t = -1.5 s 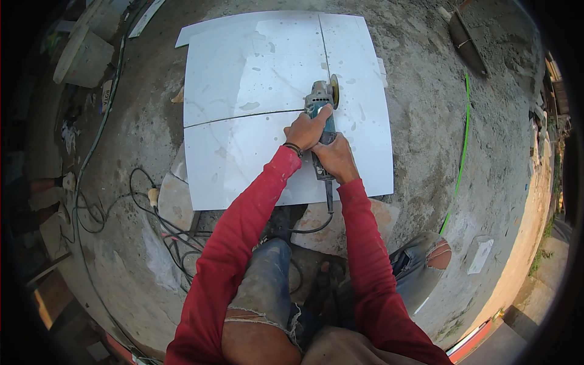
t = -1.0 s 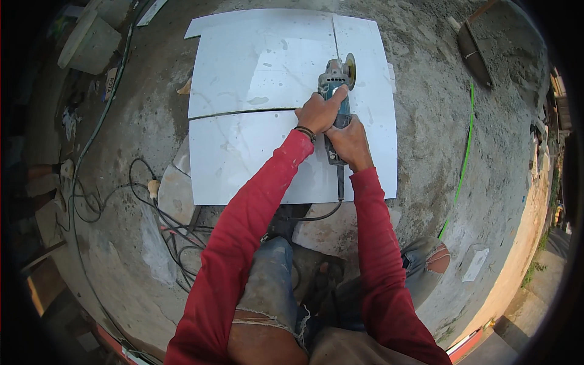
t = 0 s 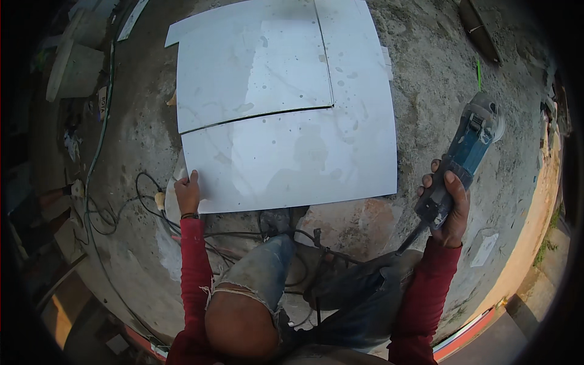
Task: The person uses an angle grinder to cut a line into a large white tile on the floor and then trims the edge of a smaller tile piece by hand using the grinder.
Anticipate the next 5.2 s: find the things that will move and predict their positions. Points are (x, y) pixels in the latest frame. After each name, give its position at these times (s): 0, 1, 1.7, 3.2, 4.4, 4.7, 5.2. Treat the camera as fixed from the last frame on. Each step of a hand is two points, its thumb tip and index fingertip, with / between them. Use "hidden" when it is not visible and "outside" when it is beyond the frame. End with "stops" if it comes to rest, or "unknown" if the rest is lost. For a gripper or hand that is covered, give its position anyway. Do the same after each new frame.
teal angle grinder: (464, 155) (460, 270) (487, 233) (415, 92) (419, 93) stops
large white L-shaped tile: (301, 155) (283, 173) (246, 48) outside outside outside outside
left hand: (196, 171)/(188, 180) (181, 231)/(191, 223) (62, 237)/(61, 209) unknown
right hand: (450, 173)/(441, 160) (449, 279)/(442, 274) (474, 266)/(469, 256) (417, 112)/(416, 98) (420, 114)/(418, 100) (419, 111)/(415, 95) (421, 115)/(417, 95)

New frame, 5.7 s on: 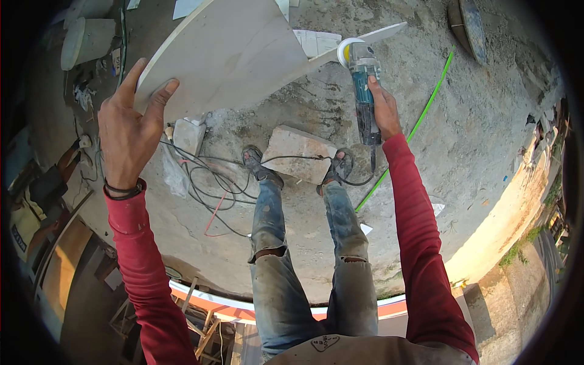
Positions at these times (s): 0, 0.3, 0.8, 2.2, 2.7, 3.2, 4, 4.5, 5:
teal angle grinder: (364, 91) (394, 112) (440, 155) (173, 210) (152, 163) (159, 166) (166, 168) (161, 176) (161, 176)
large white L-shaped tile: (233, 55) (242, 53) (285, 94) (226, 324) (265, 300) (253, 285) (246, 296) (252, 312) (225, 316)
left hand: (172, 83)/(146, 61) (178, 87)/(152, 63) (240, 141)/(229, 120) (229, 350)/(230, 348) (248, 354)/(255, 356) (235, 346)/(242, 346) (236, 341)/(242, 342) (257, 338)/(261, 339) (232, 332)/(230, 330)
right hand: (372, 79)/(363, 92) (397, 96)/(377, 107) (413, 133)/(400, 135) (251, 147)/(262, 120) (204, 132)/(202, 118) (210, 137)/(203, 125) (210, 138)/(207, 124) (318, 264)/(329, 259) (241, 290)/(235, 280)

